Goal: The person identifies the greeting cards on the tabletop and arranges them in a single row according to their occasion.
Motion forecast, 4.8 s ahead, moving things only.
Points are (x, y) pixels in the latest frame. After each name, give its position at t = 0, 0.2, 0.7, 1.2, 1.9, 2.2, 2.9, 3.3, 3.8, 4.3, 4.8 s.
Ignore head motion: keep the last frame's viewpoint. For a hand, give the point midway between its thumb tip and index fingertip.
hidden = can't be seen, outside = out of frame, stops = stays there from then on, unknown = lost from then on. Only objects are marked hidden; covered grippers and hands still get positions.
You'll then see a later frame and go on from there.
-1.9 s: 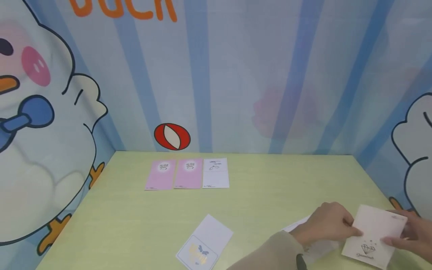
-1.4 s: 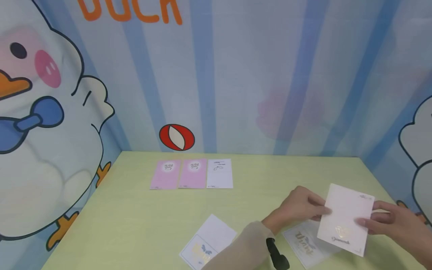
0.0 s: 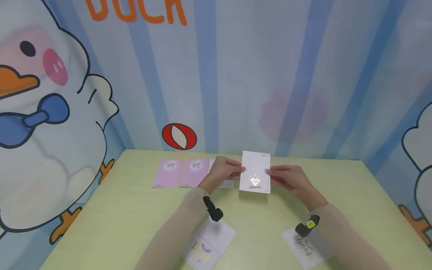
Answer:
left hand: (242, 166) (238, 165) (235, 166) (236, 167) (234, 168) (234, 169) (235, 165) (229, 183) (218, 215) (210, 225) (215, 229)
right hand: (263, 168) (258, 167) (254, 166) (254, 168) (254, 169) (254, 170) (252, 167) (243, 179) (231, 202) (222, 222) (221, 233)

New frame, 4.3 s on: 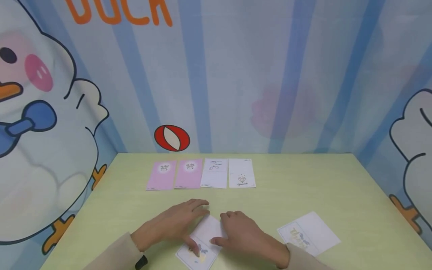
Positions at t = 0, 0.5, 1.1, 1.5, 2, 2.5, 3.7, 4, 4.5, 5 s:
white thank-you card with gold lettering: (204, 243) (207, 246) (208, 246) (208, 247) (208, 246) (207, 246) (225, 195) (233, 186) (250, 169) (260, 165)
left hand: (205, 225) (211, 229) (212, 231) (211, 230) (211, 230) (206, 228) (215, 186) (221, 177) (236, 164) (246, 160)
right hand: (217, 222) (217, 232) (220, 236) (222, 235) (220, 234) (223, 234) (237, 190) (244, 179) (259, 164) (266, 159)

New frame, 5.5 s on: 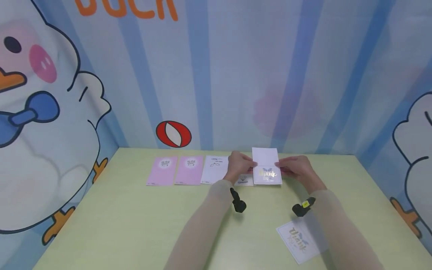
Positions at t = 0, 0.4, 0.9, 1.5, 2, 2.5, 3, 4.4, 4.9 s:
white thank-you card with gold lettering: (267, 167) (270, 169) stops
left hand: (252, 161) (255, 165) (252, 164) (251, 164) (255, 165) (283, 176) (296, 208) (309, 225) (307, 225)
right hand: (272, 160) (275, 162) (275, 165) (275, 169) (278, 170) (289, 175) (301, 195) (308, 228) (308, 227)

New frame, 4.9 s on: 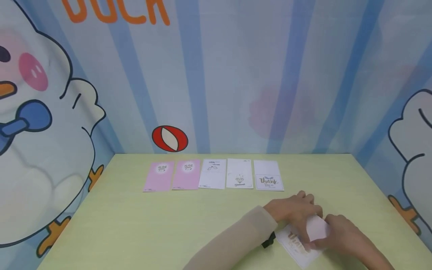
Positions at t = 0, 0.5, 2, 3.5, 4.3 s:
white thank-you card with gold lettering: (305, 239) (308, 236) (299, 190) (296, 172) (296, 175)
left hand: (306, 226) (295, 214) (281, 180) (278, 170) (273, 168)
right hand: (308, 228) (313, 227) (305, 183) (299, 166) (300, 171)

